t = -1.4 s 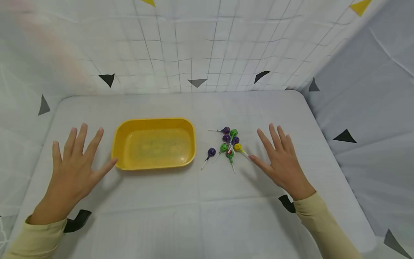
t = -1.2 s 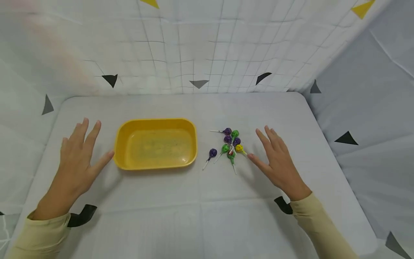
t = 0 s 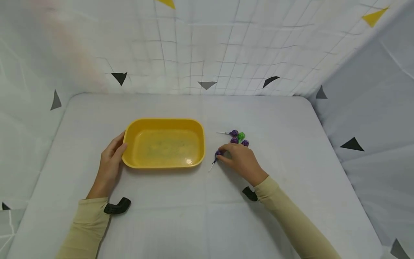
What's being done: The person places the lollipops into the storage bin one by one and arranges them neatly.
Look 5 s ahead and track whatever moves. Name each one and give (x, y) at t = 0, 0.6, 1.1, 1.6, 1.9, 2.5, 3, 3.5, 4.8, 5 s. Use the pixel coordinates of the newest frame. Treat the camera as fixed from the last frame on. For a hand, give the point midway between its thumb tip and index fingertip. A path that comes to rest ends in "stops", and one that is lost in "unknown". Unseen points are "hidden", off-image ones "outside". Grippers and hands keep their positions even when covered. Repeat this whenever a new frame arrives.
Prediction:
purple lollipop: (217, 158) (215, 158) (216, 156) (215, 144) (203, 139) (175, 132) (156, 132) (144, 138) (136, 143) (136, 142)
right hand: (222, 155) (220, 154) (221, 152) (218, 140) (207, 135) (178, 129) (159, 129) (147, 134) (139, 138) (139, 138)

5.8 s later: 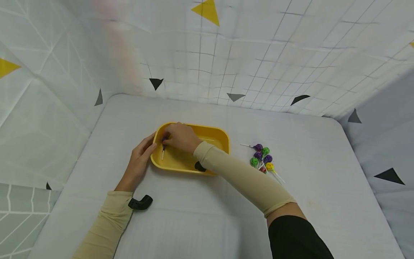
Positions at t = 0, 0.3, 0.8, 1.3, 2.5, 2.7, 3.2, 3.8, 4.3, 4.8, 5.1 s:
right hand: (166, 140) (165, 140) (167, 139) (170, 135) (199, 127) (206, 128) (226, 130) (242, 137) (255, 144) (261, 151) (262, 153)

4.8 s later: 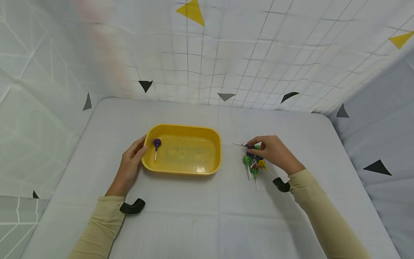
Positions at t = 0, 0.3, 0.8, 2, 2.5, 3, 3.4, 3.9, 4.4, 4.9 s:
purple lollipop: (251, 155) (251, 155) (251, 155) (252, 154) (252, 153) (250, 152) (247, 151) (241, 149) (237, 146) (231, 143)
right hand: (253, 149) (253, 151) (253, 153) (254, 154) (254, 153) (254, 150) (250, 149) (245, 146) (240, 142) (234, 140)

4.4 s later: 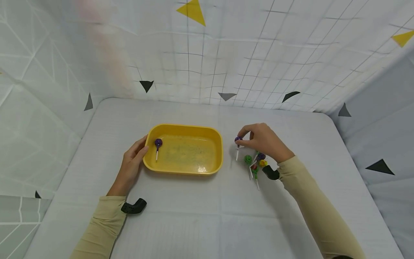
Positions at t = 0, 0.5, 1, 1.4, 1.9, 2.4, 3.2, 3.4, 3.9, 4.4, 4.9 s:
purple lollipop: (238, 145) (232, 143) (224, 142) (219, 142) (209, 142) (200, 143) (188, 143) (186, 144) (180, 145) (172, 146) (168, 146)
right hand: (241, 142) (235, 140) (227, 139) (220, 139) (212, 139) (202, 140) (190, 141) (188, 141) (182, 141) (174, 143) (169, 144)

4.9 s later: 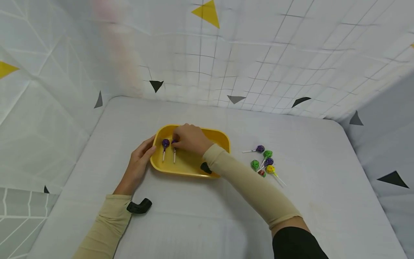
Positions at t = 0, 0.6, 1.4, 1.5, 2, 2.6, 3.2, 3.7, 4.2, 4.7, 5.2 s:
right hand: (176, 144) (175, 144) (174, 144) (174, 144) (175, 144) (176, 142) (181, 138) (191, 135) (201, 132) (214, 128) (232, 129)

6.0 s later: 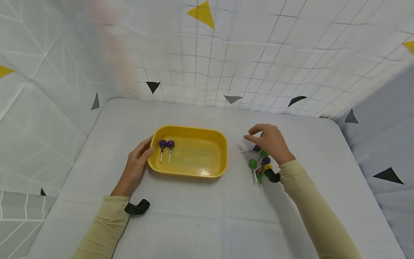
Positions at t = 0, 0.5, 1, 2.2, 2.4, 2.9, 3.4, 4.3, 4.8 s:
purple lollipop: (255, 149) (255, 149) (254, 149) (251, 151) (251, 151) (250, 149) (247, 147) (241, 144) (236, 143)
right hand: (251, 137) (260, 143) (261, 148) (255, 148) (255, 148) (254, 146) (251, 143) (243, 141) (239, 139)

